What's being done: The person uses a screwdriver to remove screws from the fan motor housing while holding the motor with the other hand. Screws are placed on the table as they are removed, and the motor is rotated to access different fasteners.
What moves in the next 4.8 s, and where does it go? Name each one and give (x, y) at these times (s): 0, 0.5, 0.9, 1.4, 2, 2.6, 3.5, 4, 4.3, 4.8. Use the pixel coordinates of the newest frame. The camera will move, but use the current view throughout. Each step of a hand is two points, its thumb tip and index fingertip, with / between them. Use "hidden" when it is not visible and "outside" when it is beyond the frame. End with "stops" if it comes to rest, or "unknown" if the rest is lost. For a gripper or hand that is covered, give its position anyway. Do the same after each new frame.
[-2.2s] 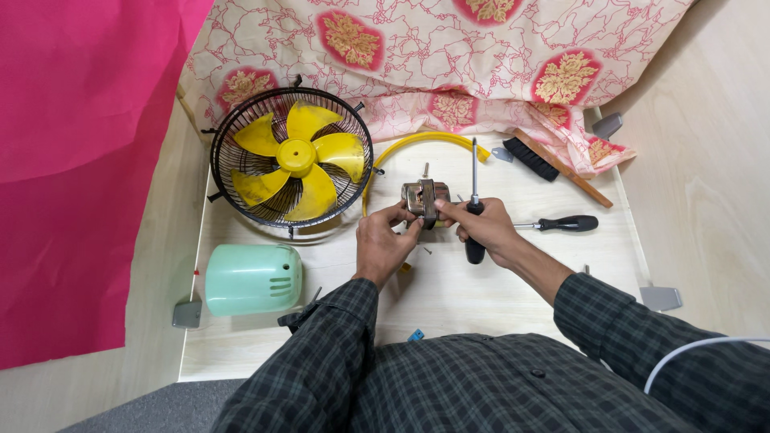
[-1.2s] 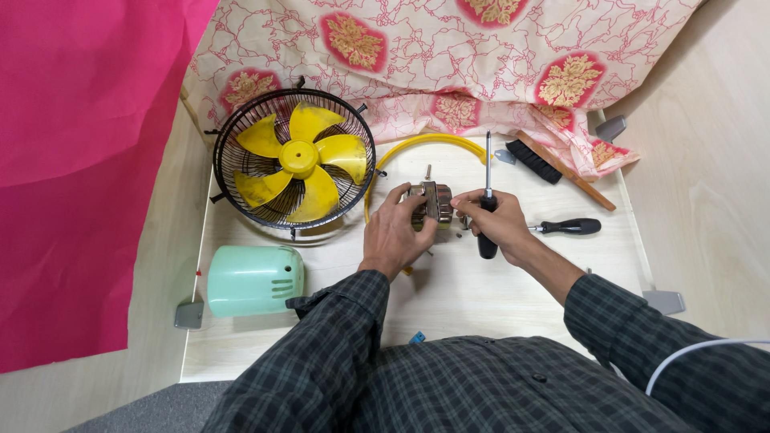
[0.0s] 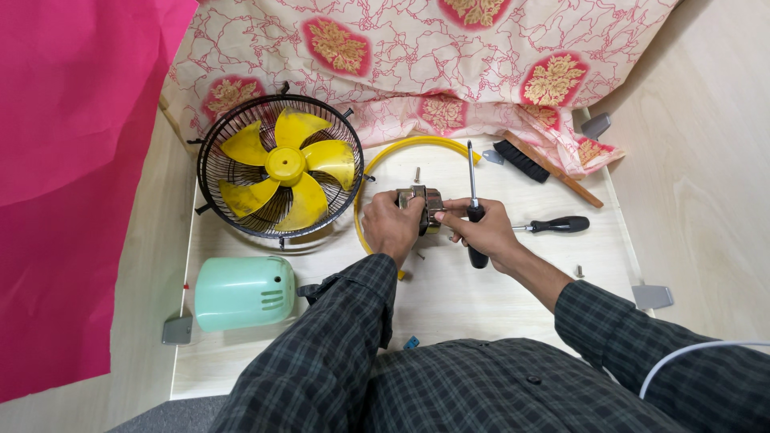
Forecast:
black-handled Phillips screwdriver: (474, 204) (473, 204) (487, 200) (465, 209) (474, 215) (494, 215) (486, 220) stops
left hand: (419, 199)/(406, 199) (410, 205)/(399, 204) (389, 221)/(381, 214) (406, 225)/(406, 225) (412, 226)/(410, 218) (427, 231)/(419, 211) (412, 233)/(410, 226) (409, 230)/(406, 228) (411, 230)/(402, 202) (410, 228)/(406, 213)
right hand: (437, 218)/(442, 213) (436, 216)/(438, 210) (451, 213)/(455, 213) (436, 229)/(434, 226) (443, 225)/(449, 233) (478, 218)/(489, 219) (466, 228)/(484, 224) (477, 229)/(489, 204) (485, 226)/(495, 214) (491, 233)/(493, 213)

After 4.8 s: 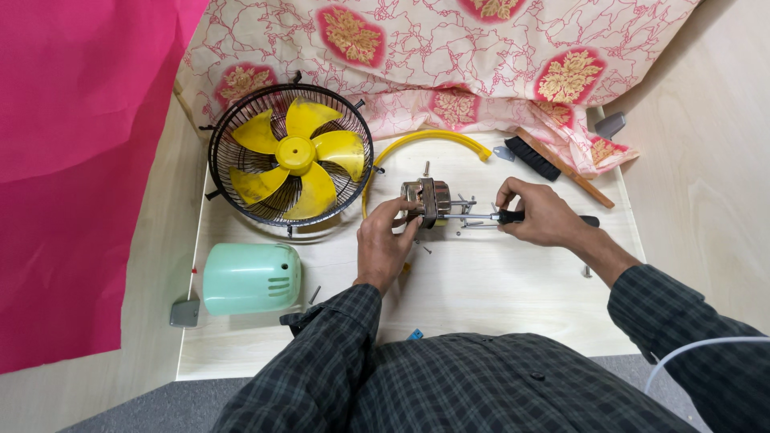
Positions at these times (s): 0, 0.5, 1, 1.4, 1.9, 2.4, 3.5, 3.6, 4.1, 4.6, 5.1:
black-handled Phillips screwdriver: (498, 216) (498, 216) (498, 219) (497, 225) (496, 222) (495, 220) (453, 193) stops
right hand: (500, 229)/(502, 208) (503, 234)/(486, 212) (499, 233)/(495, 218) (493, 241)/(499, 237) (498, 241)/(499, 226) (495, 234)/(498, 227) (428, 210)/(444, 216) stops

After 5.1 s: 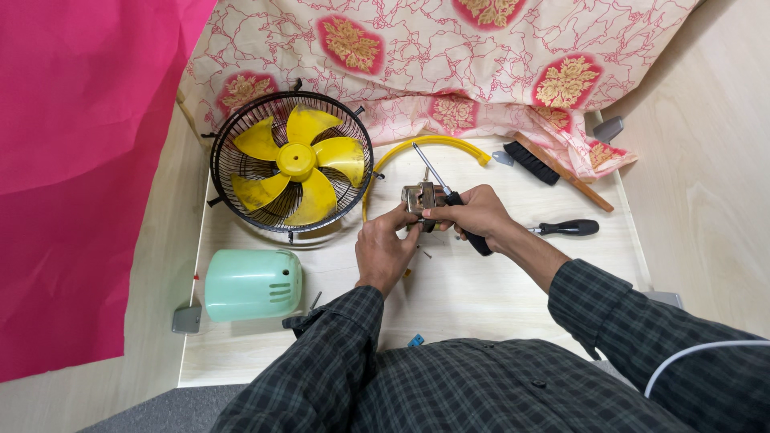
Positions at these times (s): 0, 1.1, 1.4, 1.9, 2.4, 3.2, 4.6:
black-handled Phillips screwdriver: (452, 197) (453, 199) (462, 201) (457, 201) (456, 200) (457, 201) (499, 222)
right hand: (428, 216)/(440, 220) (432, 211)/(440, 220) (441, 212)/(449, 223) (438, 213)/(446, 221) (435, 214)/(444, 221) (435, 215)/(443, 222) (503, 238)/(499, 224)

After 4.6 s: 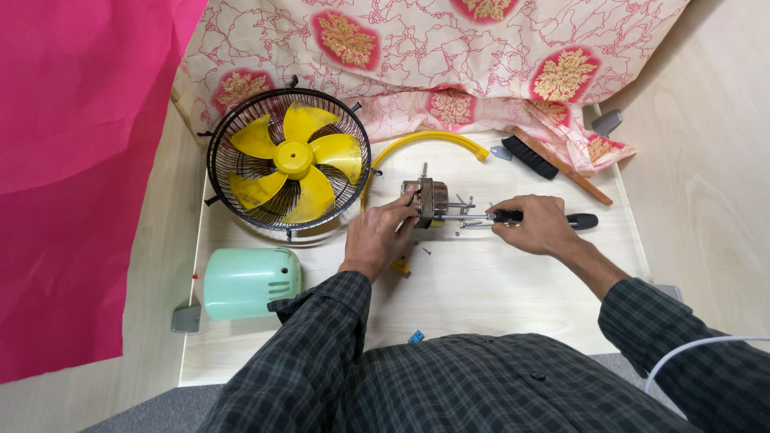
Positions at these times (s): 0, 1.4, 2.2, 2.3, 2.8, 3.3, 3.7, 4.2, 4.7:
black-handled Phillips screwdriver: (494, 216) (498, 217) (497, 222) (502, 226) (464, 199) (458, 195) (459, 194) (461, 195) (485, 200)
left hand: (413, 222)/(413, 218) (416, 220)/(414, 197) (416, 220)/(420, 208) stops
right hand: (499, 232)/(494, 218) (507, 233)/(499, 214) (502, 235)/(498, 226) (498, 243)/(500, 239) (433, 211)/(447, 222) (429, 211)/(442, 218) (430, 211)/(440, 217) (429, 211)/(443, 217) (457, 212)/(478, 228)

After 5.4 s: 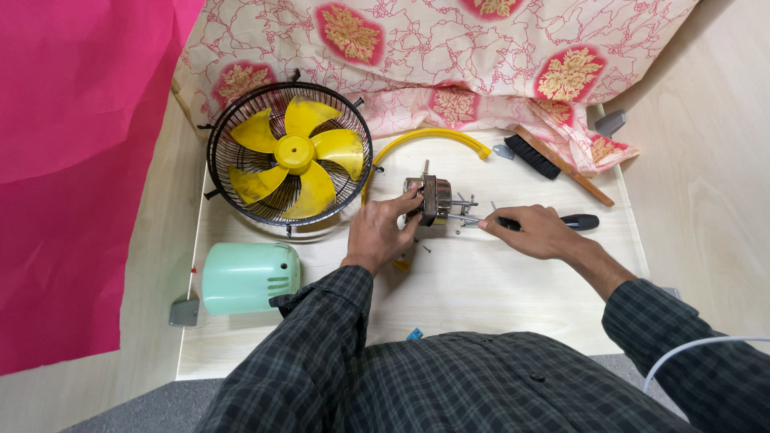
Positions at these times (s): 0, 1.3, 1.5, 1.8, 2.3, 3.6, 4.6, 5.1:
black-handled Phillips screwdriver: (499, 223) (499, 227) (520, 217) (487, 196) (457, 196) (463, 193) (492, 196) (497, 220)
left hand: (416, 219)/(420, 202) (415, 222)/(421, 201) (414, 223)/(421, 200) (413, 222)/(418, 201) (414, 220)/(415, 216) (416, 218)/(414, 213) (418, 219)/(414, 208) (438, 223)/(432, 200)
right hand: (482, 228)/(493, 235) (495, 244)/(501, 230) (492, 242)/(514, 236) (449, 199)/(462, 214) (434, 203)/(445, 215) (435, 202)/(445, 213) (460, 204)/(470, 214) (480, 223)/(481, 223)

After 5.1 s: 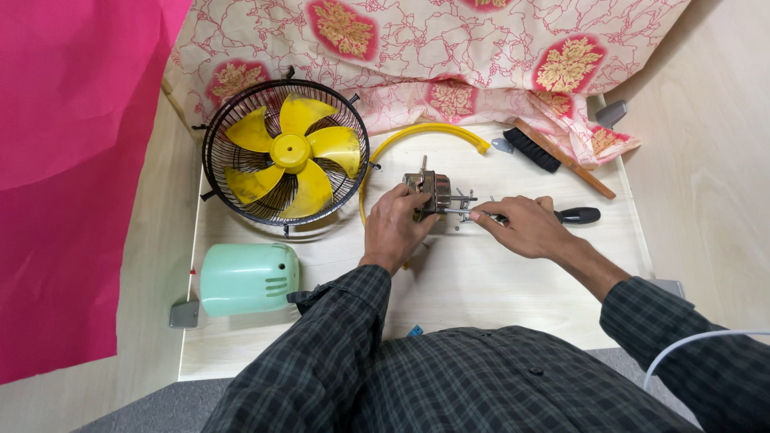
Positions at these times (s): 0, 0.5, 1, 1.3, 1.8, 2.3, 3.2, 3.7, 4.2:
left hand: (434, 221)/(427, 198) (432, 217)/(426, 202) (432, 218)/(424, 200) (432, 219)/(424, 201) (415, 218)/(417, 185) (411, 220)/(421, 195) (409, 222)/(416, 215) (410, 222)/(415, 216) (416, 218)/(411, 200)
right hand: (475, 220)/(477, 220) (474, 219)/(478, 216) (474, 220)/(479, 217) (472, 220)/(477, 217) (479, 225)/(485, 203) (486, 214)/(494, 203) (488, 219)/(494, 206) (487, 220)/(493, 208) (497, 237)/(497, 214)

